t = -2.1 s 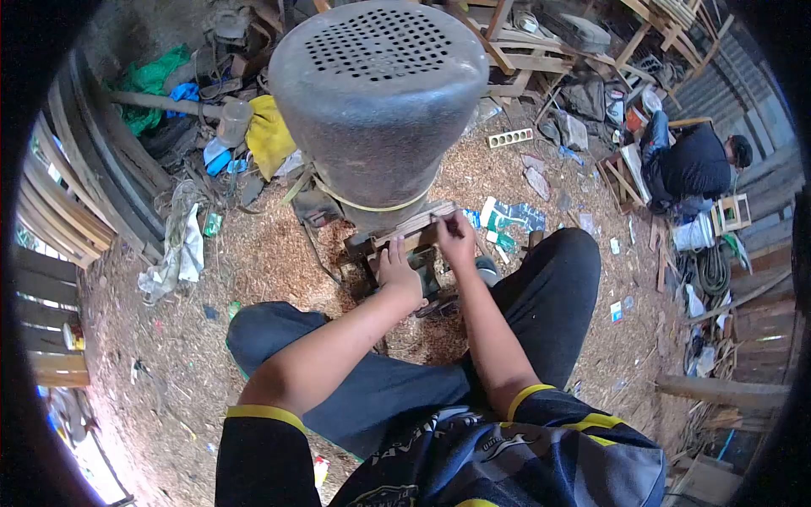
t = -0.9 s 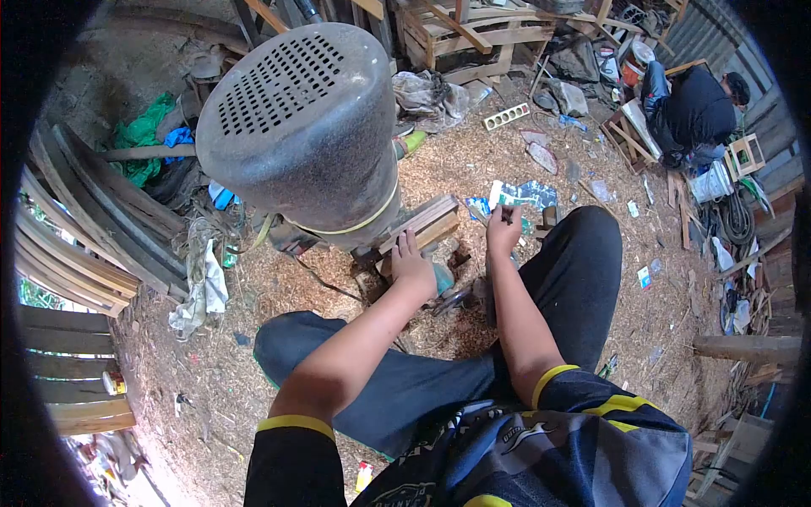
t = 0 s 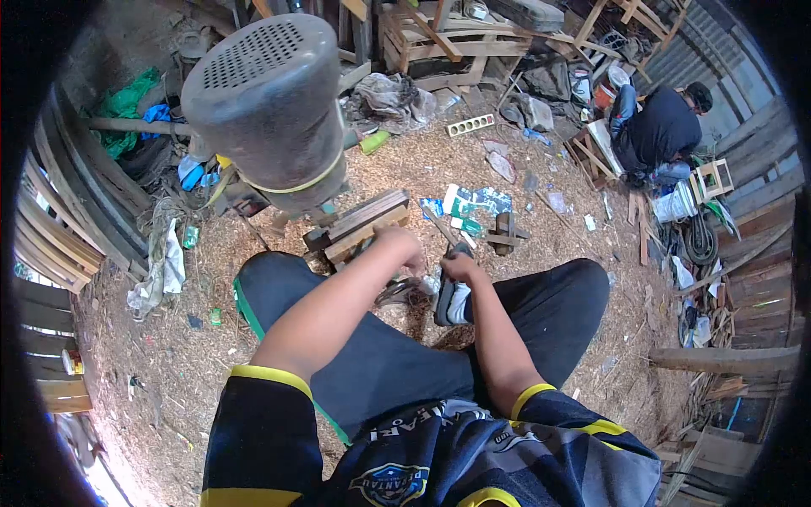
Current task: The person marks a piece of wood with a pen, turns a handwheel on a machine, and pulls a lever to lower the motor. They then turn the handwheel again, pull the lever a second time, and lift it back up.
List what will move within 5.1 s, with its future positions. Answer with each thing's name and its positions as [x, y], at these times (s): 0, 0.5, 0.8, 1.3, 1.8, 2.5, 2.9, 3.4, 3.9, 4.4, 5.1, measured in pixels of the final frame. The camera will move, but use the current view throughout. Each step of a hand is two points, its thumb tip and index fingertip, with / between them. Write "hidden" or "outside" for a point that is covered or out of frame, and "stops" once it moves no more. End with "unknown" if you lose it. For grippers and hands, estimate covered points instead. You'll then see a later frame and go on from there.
left hand: [413, 277]/[402, 247] [391, 263]/[390, 219] [393, 272]/[379, 239] [360, 288]/[340, 271] [305, 285]/[300, 276] [274, 267]/[273, 262] [320, 262]/[315, 259] [322, 274]/[319, 271] [368, 281]/[365, 280] [385, 304]/[374, 309] [382, 305]/[372, 310]
right hand: [442, 261]/[450, 264] [446, 221]/[457, 223] [429, 224]/[435, 223] [396, 244]/[399, 241] [379, 214]/[376, 210] [369, 179]/[362, 176] [389, 197]/[388, 191] [397, 221]/[395, 217] [406, 229]/[403, 227] [406, 254]/[416, 251] [404, 254]/[409, 252]

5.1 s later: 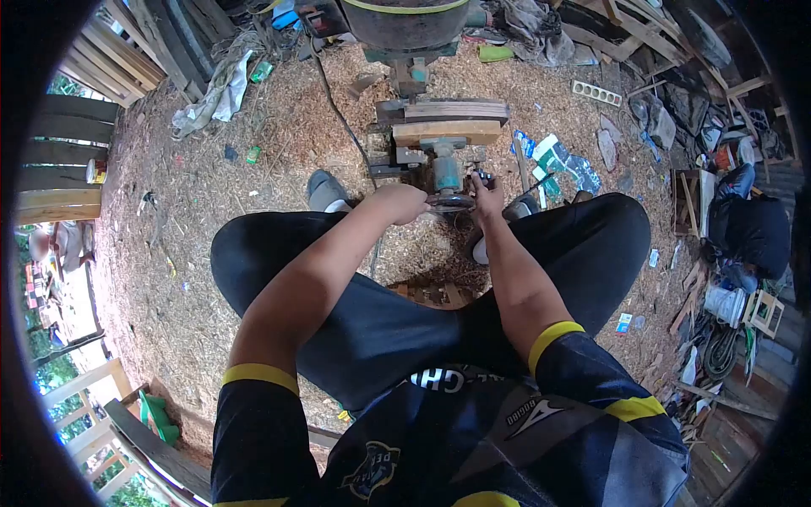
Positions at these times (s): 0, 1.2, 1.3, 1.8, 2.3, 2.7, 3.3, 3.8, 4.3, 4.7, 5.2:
left hand: [426, 210]/[412, 210] [427, 210]/[414, 208] [427, 209]/[414, 208] [428, 209]/[414, 207] [428, 208]/[414, 208] [428, 209]/[415, 208] [427, 209]/[417, 206] [424, 203]/[414, 197] [431, 105]/[434, 44] [432, 63]/outside [472, 29]/outside
right hand: [475, 172]/[480, 173] [481, 166]/[474, 177] [481, 167]/[474, 177] [480, 167]/[474, 172] [471, 174]/[483, 177] [475, 172]/[479, 177] [469, 172]/[479, 172] [467, 178]/[477, 176] outside outside unknown

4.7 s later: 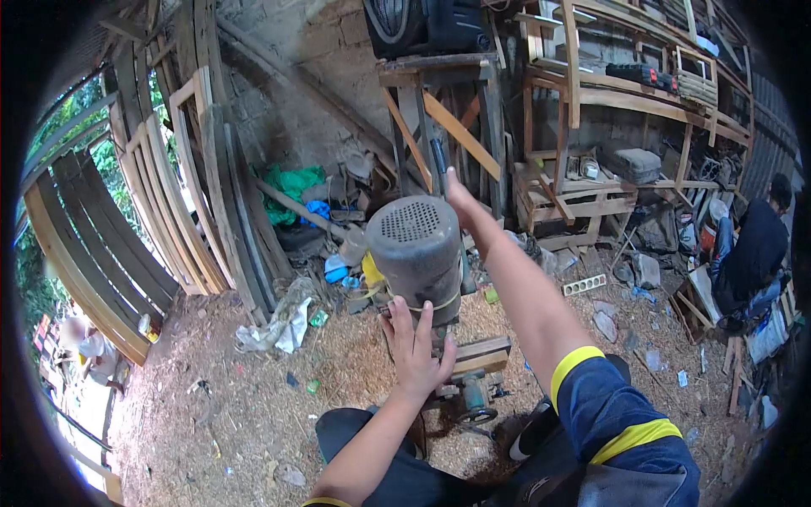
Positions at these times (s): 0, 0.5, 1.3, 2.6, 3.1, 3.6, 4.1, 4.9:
long lever with black grip: [441, 167] [454, 164] [469, 215] [479, 247] [473, 208] [468, 265] stops
grey motor with vented cover: [416, 253] [416, 253] [420, 268] [420, 271] [423, 264] stops
left hand: [445, 337]/[425, 303] [458, 320]/[426, 281] [446, 326]/[423, 289] [434, 328]/[415, 292] [429, 334]/[414, 290] [414, 331]/[395, 287] [426, 334]/[403, 290] [426, 334]/[405, 291]
right hand: [447, 172]/[434, 193] [479, 176]/[445, 204] [474, 149]/[459, 192] [493, 192]/[469, 218] [473, 272]/[473, 262] [486, 282]/[483, 273] [496, 395]/[508, 389] [507, 389]/[502, 394]

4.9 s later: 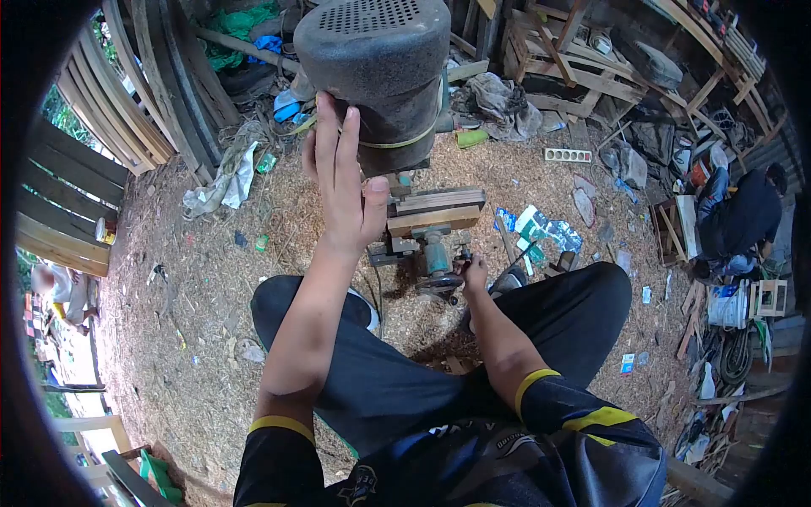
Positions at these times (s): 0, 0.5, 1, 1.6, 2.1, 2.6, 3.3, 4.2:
long lever with black grip: [449, 89] [449, 89] [449, 89] [449, 89] [449, 89] outside outside [492, 48]
left hand: [380, 179]/[350, 107] [382, 175]/[353, 105] [384, 177]/[351, 107] [384, 174]/[350, 107] [394, 173]/[357, 106] [409, 183]/[375, 121] [362, 155]/[317, 103] [397, 170]/[354, 112]
right hand: [474, 252]/[468, 256] [469, 250]/[469, 253] [464, 254]/[472, 253] [461, 255]/[472, 252] [499, 213]/[501, 216] outside outside outside

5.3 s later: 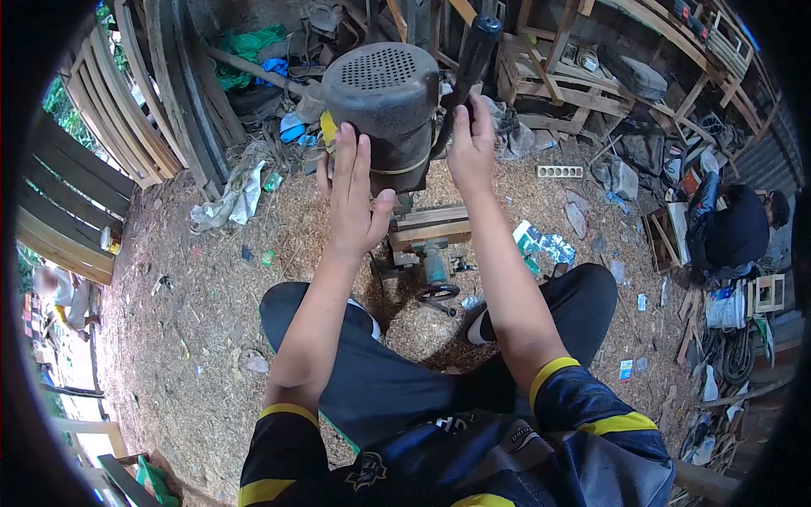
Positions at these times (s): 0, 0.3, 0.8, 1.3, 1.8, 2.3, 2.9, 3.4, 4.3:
long lever with black grip: [466, 74] [465, 74] [437, 120] hidden hidden hidden hidden hidden outside
left hand: [388, 187]/[361, 136] [380, 185]/[347, 138] [337, 176]/[326, 170] [370, 235]/[353, 249] [383, 244]/[366, 255] [377, 257]/[367, 267] [386, 251]/[370, 253] [386, 250]/[378, 239] [402, 200]/[405, 166]
right hand: [461, 104]/[461, 88] [449, 130]/[447, 121] [444, 121]/[443, 109] [470, 261]/[480, 257] [460, 267]/[471, 264] [462, 266]/[471, 264] [467, 262]/[461, 265] [470, 262]/[456, 267] [424, 16]/[439, 9]

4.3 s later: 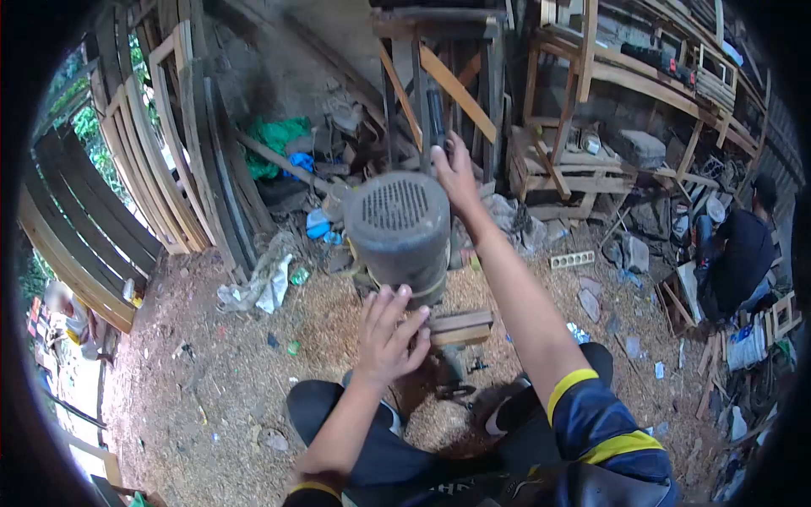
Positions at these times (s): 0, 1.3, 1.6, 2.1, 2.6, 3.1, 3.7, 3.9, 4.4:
long lever with black grip: [438, 133] [472, 202] [475, 225] [470, 217] [473, 217] [460, 197] [468, 198] [463, 195] [476, 226]
left hand: [421, 332]/[423, 310] [404, 284]/[421, 242] [405, 286]/[421, 247] [402, 290]/[414, 241] [397, 290]/[366, 240] [397, 283]/[364, 237] [398, 281]/[363, 236] unknown
right hand: [436, 148]/[450, 134] [447, 157]/[453, 178] [454, 170]/[453, 190] [452, 164]/[457, 189] [473, 187]/[468, 214] [478, 151]/[461, 190] [482, 167]/[463, 198] [475, 147]/[460, 180] [502, 215]/[466, 219]

